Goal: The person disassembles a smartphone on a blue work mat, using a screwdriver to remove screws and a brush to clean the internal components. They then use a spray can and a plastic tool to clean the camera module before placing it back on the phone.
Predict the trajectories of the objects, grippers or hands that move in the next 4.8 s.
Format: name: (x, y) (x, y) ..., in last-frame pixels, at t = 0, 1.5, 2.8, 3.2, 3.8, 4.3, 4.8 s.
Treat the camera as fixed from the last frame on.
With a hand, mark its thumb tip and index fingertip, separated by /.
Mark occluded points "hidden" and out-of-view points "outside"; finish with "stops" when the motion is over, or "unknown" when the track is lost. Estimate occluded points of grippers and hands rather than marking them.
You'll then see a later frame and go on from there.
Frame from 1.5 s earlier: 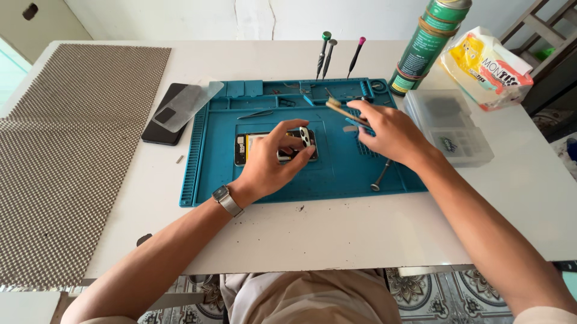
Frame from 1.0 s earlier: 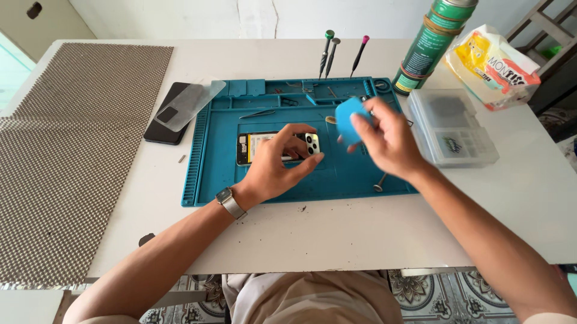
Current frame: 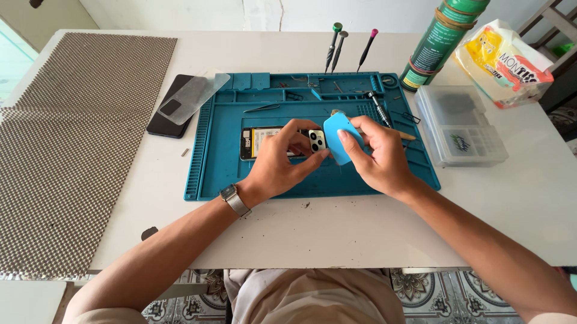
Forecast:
white phone camera module cover: (316, 140) (317, 144) (320, 164) (315, 153) stops
blue plastic pry card: (342, 138) (342, 135) (334, 145) (339, 143) (334, 151) stops
left hand: (325, 156)/(317, 128) (316, 142)/(317, 134) (319, 162)/(322, 155) (314, 149)/(315, 144) stops
right hand: (340, 136)/(339, 132) (341, 134)/(338, 134) (332, 144)/(331, 136) (331, 145)/(339, 143) (327, 156)/(338, 151) (327, 154)/(336, 153) (326, 156)/(328, 155)

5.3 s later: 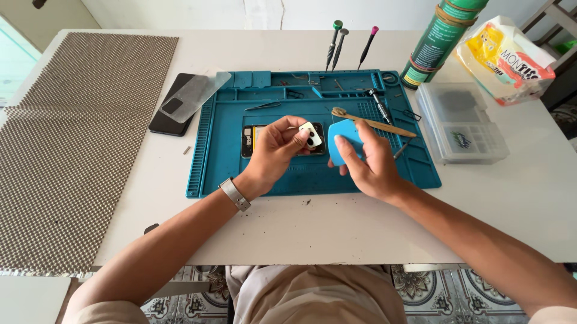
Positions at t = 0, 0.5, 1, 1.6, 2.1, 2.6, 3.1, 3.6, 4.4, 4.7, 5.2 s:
white phone camera module cover: (310, 135) (311, 136) (311, 141) (314, 150) (313, 152) (313, 152) (313, 152) (314, 151) (319, 150) (312, 141) (314, 142)
blue plastic pry card: (345, 142) (340, 144) (337, 147) (337, 147) (335, 150) (337, 149) (336, 150) (337, 149) (344, 140) (345, 143) (339, 145)
left hand: (308, 132)/(313, 130) (307, 132)/(312, 131) (307, 139)/(311, 136) (313, 147)/(313, 145) (314, 149)/(315, 147) (314, 148)/(316, 147) (314, 148)/(316, 147) (313, 147)/(316, 145) (320, 150)/(323, 141) (309, 139)/(317, 126) (310, 140)/(319, 135)
right hand: (338, 142)/(335, 139) (332, 145)/(330, 137) (329, 149)/(333, 145) (329, 152)/(334, 148) (328, 152)/(332, 152) (331, 150)/(332, 149) (330, 150)/(332, 149) (330, 149)/(331, 148) (339, 139)/(336, 137) (339, 139)/(336, 133) (331, 146)/(330, 141)

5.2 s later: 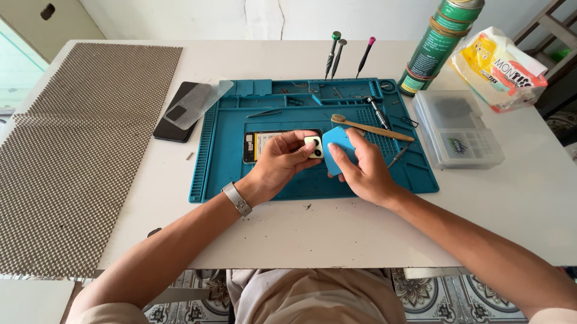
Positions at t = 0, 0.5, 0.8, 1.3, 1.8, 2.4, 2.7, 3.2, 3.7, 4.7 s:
blue plastic pry card: (338, 149) (338, 150) (338, 150) (335, 155) (334, 156) (332, 162) (344, 153) (346, 157) (343, 158) (334, 159)
left hand: (310, 144)/(319, 140) (312, 151)/(318, 145) (314, 152)/(317, 148) (309, 149)/(314, 144) (309, 150)/(315, 145) (314, 155)/(322, 152) (314, 149)/(323, 140) (312, 146)/(315, 142) (316, 149)/(321, 146) (313, 156)/(318, 149)
right hand: (330, 150)/(329, 146) (330, 152)/(334, 150) (331, 153)/(335, 150) (328, 156)/(335, 156) (329, 159)/(337, 157) (328, 164)/(329, 160) (338, 153)/(335, 151) (338, 155)/(343, 161) (335, 158)/(348, 164) (328, 162)/(332, 157)

